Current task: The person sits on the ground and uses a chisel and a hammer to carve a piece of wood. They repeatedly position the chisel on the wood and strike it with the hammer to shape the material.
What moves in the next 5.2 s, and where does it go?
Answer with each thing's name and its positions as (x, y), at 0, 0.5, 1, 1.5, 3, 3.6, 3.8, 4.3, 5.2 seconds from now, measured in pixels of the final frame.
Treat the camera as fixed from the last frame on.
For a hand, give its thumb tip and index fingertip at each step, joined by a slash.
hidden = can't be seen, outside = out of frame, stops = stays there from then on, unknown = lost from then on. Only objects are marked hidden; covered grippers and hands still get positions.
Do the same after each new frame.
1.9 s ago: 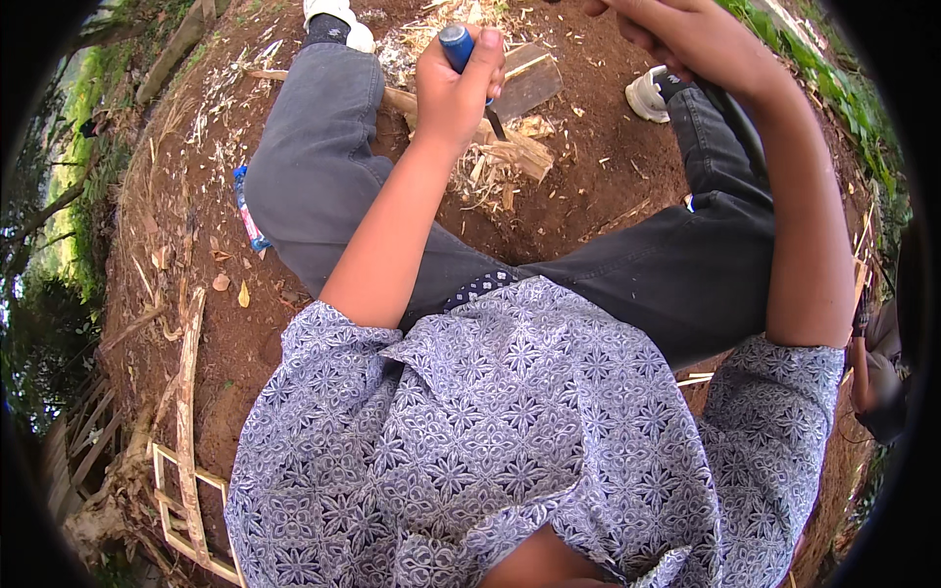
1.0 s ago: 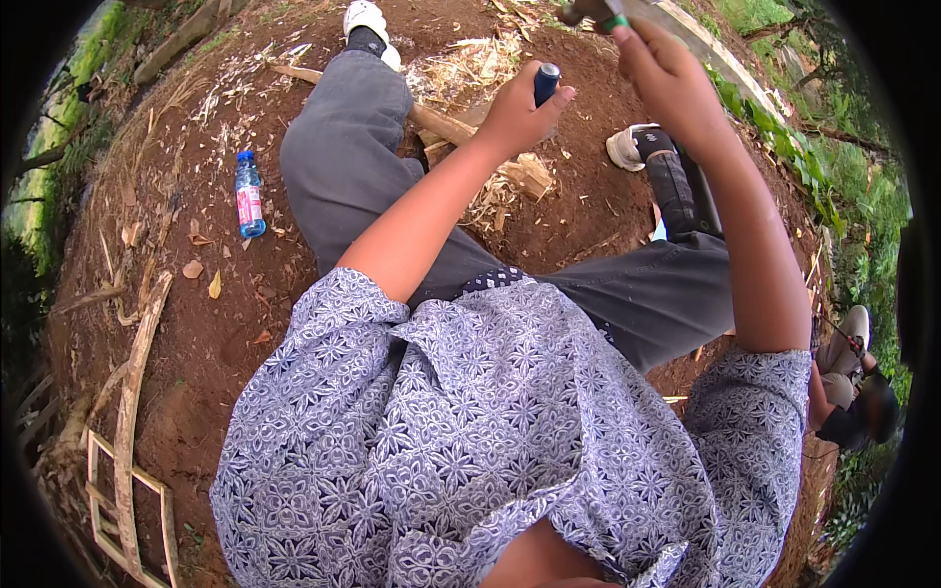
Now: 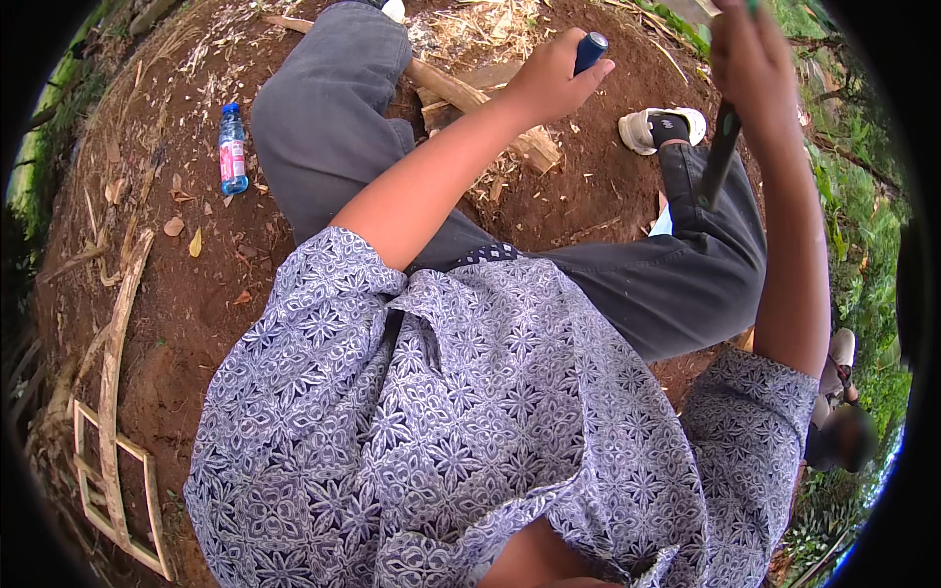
blue-handled chisel: (579, 65) (586, 61) (568, 63) (550, 73) (539, 77) (474, 65) (506, 64) (516, 64) (506, 101)
claw hammer with green and black handle: (731, 96) (776, 92) (739, 108) (701, 75) (685, 95) (687, 133) (682, 144) (679, 152) (620, 163)
left hand: (612, 69)/(586, 57) (616, 73)/(590, 58) (599, 68)/(576, 55) (586, 73)/(559, 64) (566, 77)/(546, 67) (500, 30)/(493, 42) (541, 30)/(523, 34) (549, 38)/(536, 60) (545, 84)/(526, 100)
right hand: (671, 23)/(673, 43) (719, 13)/(714, 29) (709, 7)/(705, 27) (641, 18)/(651, 24) (608, 38)/(632, 52) (670, 60)/(681, 90) (668, 75)/(678, 106) (670, 89)/(670, 111) (581, 111)/(587, 113)

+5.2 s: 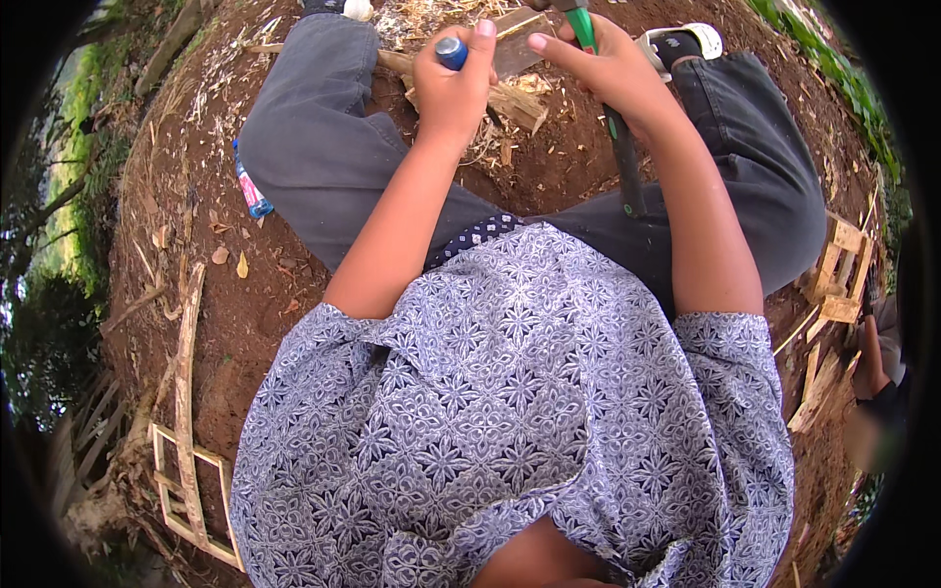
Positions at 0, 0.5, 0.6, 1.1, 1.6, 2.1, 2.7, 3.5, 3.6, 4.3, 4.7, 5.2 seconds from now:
blue-handled chisel: (454, 62) (580, 28) (576, 32) (540, 81) (568, 59) (596, 29) (639, 38) (561, 21) (559, 22) (495, 16) (502, 15) (504, 20)
claw hammer with green and black handle: (606, 91) (613, 128) (614, 122) (615, 137) (615, 151) (627, 101) (673, 138) (581, 80) (581, 80) (615, 71) (642, 73) (642, 80)
long piece of carved wood: (404, 68) (404, 68) (404, 68) (414, 70) (417, 59) (415, 52) (421, 63) (429, 64) stops
left hand: (486, 30)/(478, 53) (509, 75)/(481, 98) (525, 95)/(513, 111) (534, 120)/(519, 114) (518, 146)/(497, 112) (484, 89)/(488, 53) (484, 79)/(500, 52) (524, 28)/outside (538, 27)/outside (519, 11)/outside (524, 24)/outside (522, 30)/(510, 5)
right hand: (536, 46)/(553, 47) (552, 25)/(566, 11) (544, 35)/(570, 30) (516, 105)/(541, 96) (536, 73)/(564, 76) outside outside/(632, 8) (512, 34)/(527, 28) (514, 34)/(525, 28) (558, 5)/(558, 5) outside outside/(603, 4)

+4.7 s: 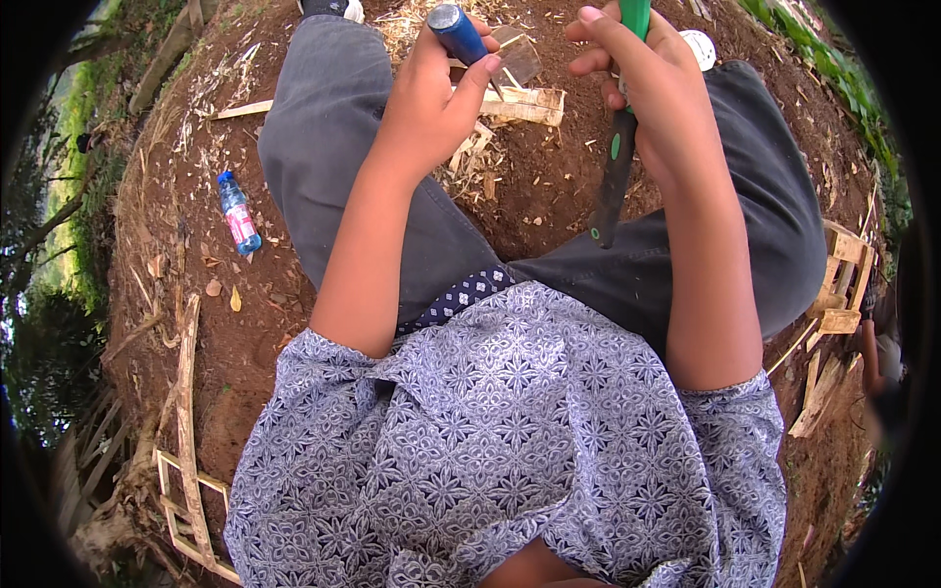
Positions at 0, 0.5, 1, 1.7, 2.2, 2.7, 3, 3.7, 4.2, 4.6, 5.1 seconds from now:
blue-handled chisel: (469, 50) (473, 56) (467, 58) (479, 65) (484, 83) (473, 76) (492, 67) (485, 62) (492, 51) (493, 41) (443, 40)
claw hammer with green and black handle: (625, 115) (624, 124) (613, 123) (618, 95) (551, 128) (542, 106) (562, 96) (564, 17) outside (616, 16) (624, 97)
left hand: (493, 59)/(480, 30) (493, 66)/(478, 37) (489, 66)/(470, 43) (504, 76)/(485, 58) (500, 95)/(490, 67) (505, 91)/(494, 60) (507, 81)/(493, 50) (516, 73)/(499, 50) (512, 64)/(499, 40) (522, 56)/(505, 36) (475, 33)/(451, 17)
right hand: (587, 16)/(590, 25) (577, 20)/(578, 34) (566, 26)/(570, 41) (534, 58)/(542, 34) (470, 126)/(507, 101) (487, 137)/(525, 114) (490, 99)/(529, 78) (505, 20)/(520, 9) (502, 2)/outside (544, 4)/(569, 11) (562, 53)/(587, 56)

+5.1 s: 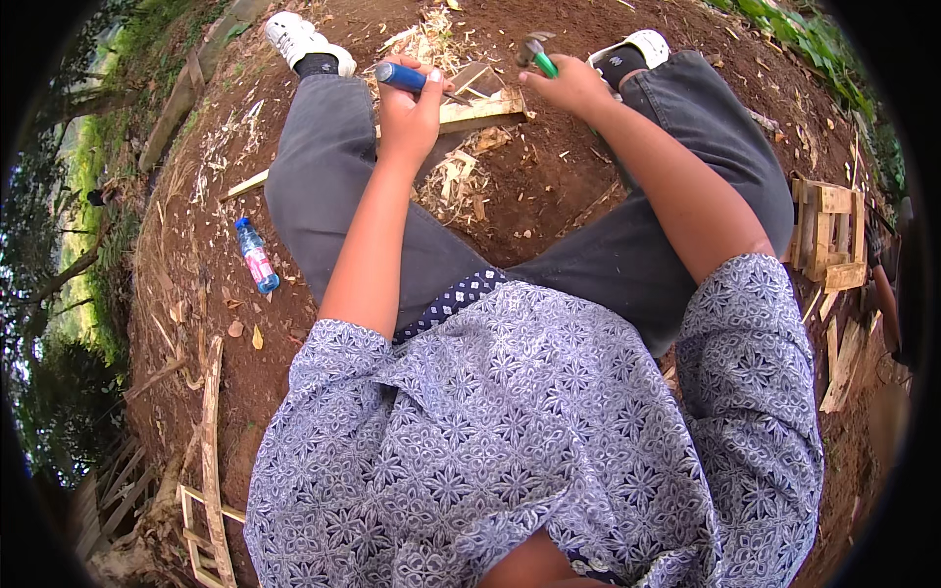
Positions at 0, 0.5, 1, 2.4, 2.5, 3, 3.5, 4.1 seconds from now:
blue-handled chisel: (416, 82) (410, 127) (389, 116) (401, 93) (400, 95) (412, 88) stops
claw hammer with green and black handle: (581, 106) (571, 146) (577, 133) (295, 119) (295, 120) (296, 124) (345, 80) hidden
long piece of carved wood: (441, 118) (441, 136) (432, 137) (353, 176) stops
left hand: (440, 72)/(419, 62) (415, 108)/(407, 99) (357, 83)/(370, 102) (397, 70)/(414, 86) (395, 70)/(413, 85) (405, 67)/(422, 83) (410, 66)/(425, 79) (403, 71)/(418, 87)
right hand: (519, 78)/(544, 77) (520, 124)/(538, 125) (518, 116)/(534, 120) (267, 113)/(255, 100) (249, 118)/(237, 106) (255, 123)/(250, 106) (254, 124)/(249, 101) (279, 97)/(284, 73)

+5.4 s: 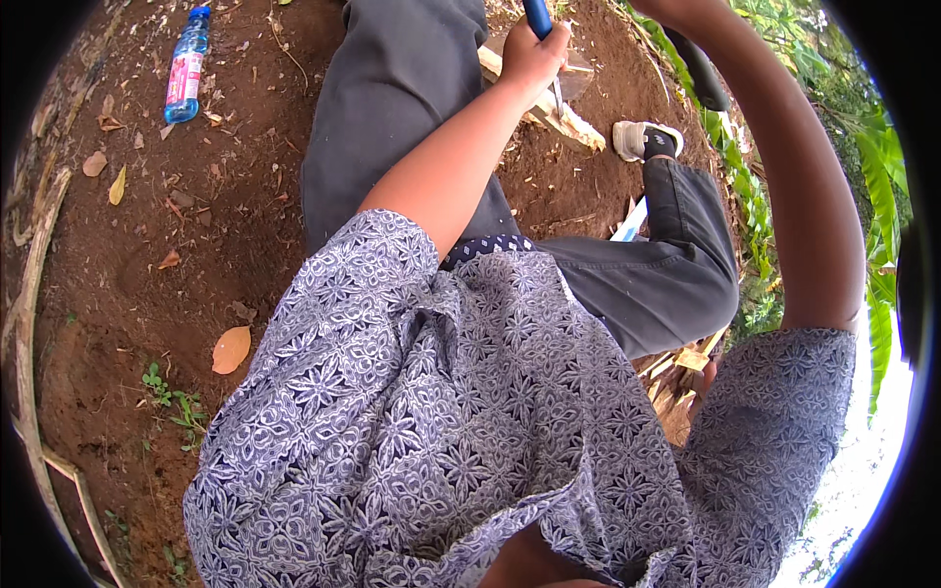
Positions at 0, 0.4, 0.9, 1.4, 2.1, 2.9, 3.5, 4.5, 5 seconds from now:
blue-handled chisel: (545, 41) (522, 41) (519, 39) (520, 41) (517, 42) (523, 42) (522, 43) (645, 111) (560, 28)
claw hammer with green and black handle: (691, 59) hidden hidden hidden hidden (644, 20) hidden (787, 201) (779, 197)
left hand: (546, 19)/(540, 32) (543, 20)/(536, 34) (535, 21)/(532, 39) (540, 23)/(535, 34) (532, 23)/(530, 33) (539, 27)/(533, 34) (539, 29)/(537, 38) (665, 130)/(644, 114) (601, 9)/(583, 19)
right hand: outside outside outside outside outside outside outside (808, 168)/(795, 171) (799, 166)/(784, 169)

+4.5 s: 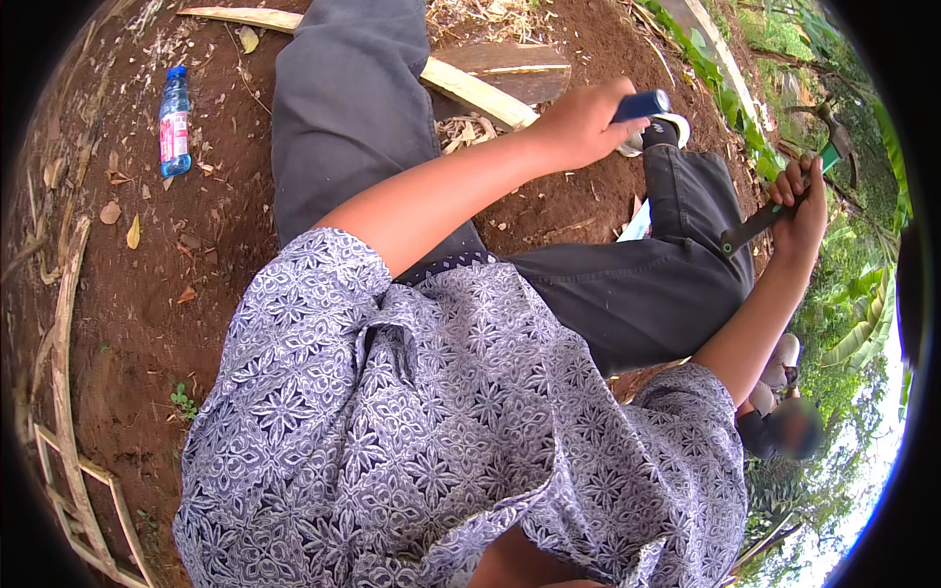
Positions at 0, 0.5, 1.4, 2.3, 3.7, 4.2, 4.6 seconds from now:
blue-handled chisel: (623, 110) (516, 35) (531, 43) (550, 40) (544, 46) (554, 45) (557, 46)
claw hammer with green and black handle: (791, 194) (780, 191) (735, 165) (725, 5) (736, 41) outside outside
left hand: (645, 128)/(623, 113) (555, 8)/(541, 22) (559, 3)/(548, 26) (583, 32)/(568, 37) (570, 36)/(558, 44) (581, 39)/(568, 47) (576, 40)/(566, 46)
right hand: (813, 155)/(798, 159) (801, 153)/(784, 158) (732, 135)/(717, 123) outside outside outside outside

